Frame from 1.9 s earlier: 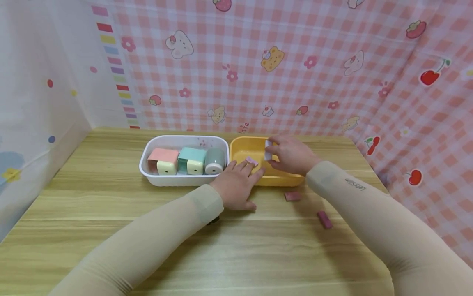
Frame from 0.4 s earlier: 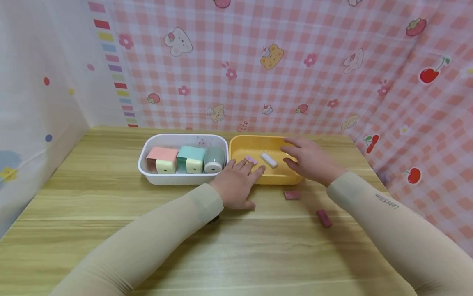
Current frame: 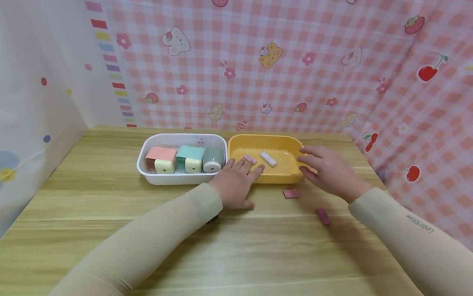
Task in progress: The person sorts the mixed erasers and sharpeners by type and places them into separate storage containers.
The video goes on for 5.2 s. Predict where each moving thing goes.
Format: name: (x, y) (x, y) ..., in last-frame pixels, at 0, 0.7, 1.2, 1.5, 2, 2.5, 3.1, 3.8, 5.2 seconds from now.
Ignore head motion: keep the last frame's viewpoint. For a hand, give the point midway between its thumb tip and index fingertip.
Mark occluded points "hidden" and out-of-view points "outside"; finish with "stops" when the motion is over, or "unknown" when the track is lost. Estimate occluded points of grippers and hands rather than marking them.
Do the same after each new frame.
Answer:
magenta eraser: (323, 216) (323, 216) (323, 217) (323, 217) (322, 217) (322, 216) (321, 216) (318, 209) (312, 184)
right hand: (295, 165) (316, 203) (318, 215) (317, 216) (315, 216) (316, 218) (315, 216) (312, 211) (305, 187)

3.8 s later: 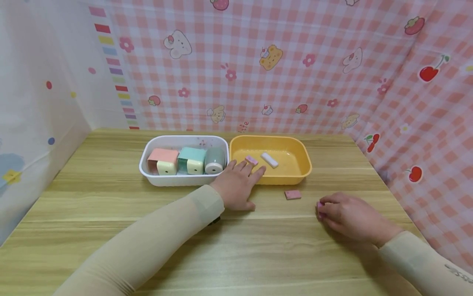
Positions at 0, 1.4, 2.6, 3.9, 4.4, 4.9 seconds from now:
magenta eraser: (320, 210) (313, 185) (294, 168) (280, 158) (276, 157) (274, 158)
right hand: (314, 212) (306, 188) (289, 175) (275, 164) (271, 164) (269, 163)

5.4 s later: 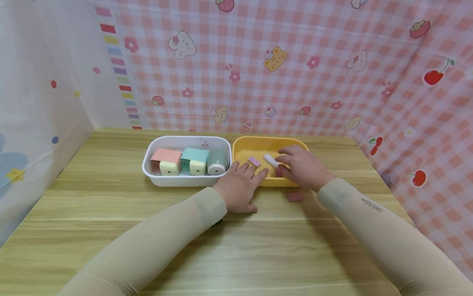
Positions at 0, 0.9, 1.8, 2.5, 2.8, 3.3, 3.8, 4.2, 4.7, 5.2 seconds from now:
flat salmon-pink eraser: (296, 197) (296, 197) (296, 197) (292, 196) (291, 196) (290, 196) (290, 196) (290, 196) (290, 196) (287, 192)
right hand: (274, 165) (285, 165) (291, 192) (287, 196) (287, 197) (288, 197) (287, 197) (288, 198) (287, 196) (282, 198)

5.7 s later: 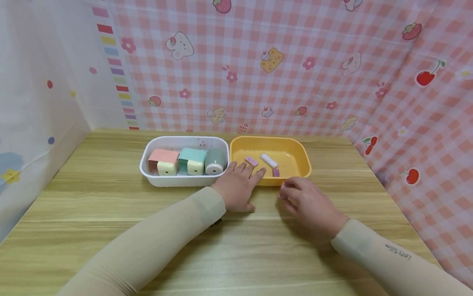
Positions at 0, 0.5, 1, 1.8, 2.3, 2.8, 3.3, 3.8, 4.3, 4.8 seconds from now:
flat salmon-pink eraser: (282, 190) (284, 184) (286, 177) (287, 168) (285, 164) (283, 159) (281, 155) (277, 154) (274, 155) (272, 156)
right hand: (278, 197) (280, 189) (283, 182) (283, 175) (282, 170) (279, 165) (278, 160) (272, 160) stops

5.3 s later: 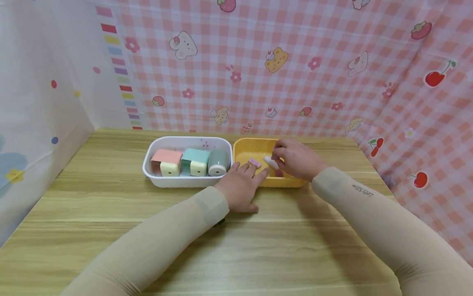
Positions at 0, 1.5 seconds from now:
flat salmon-pink eraser: (274, 157) (272, 169)

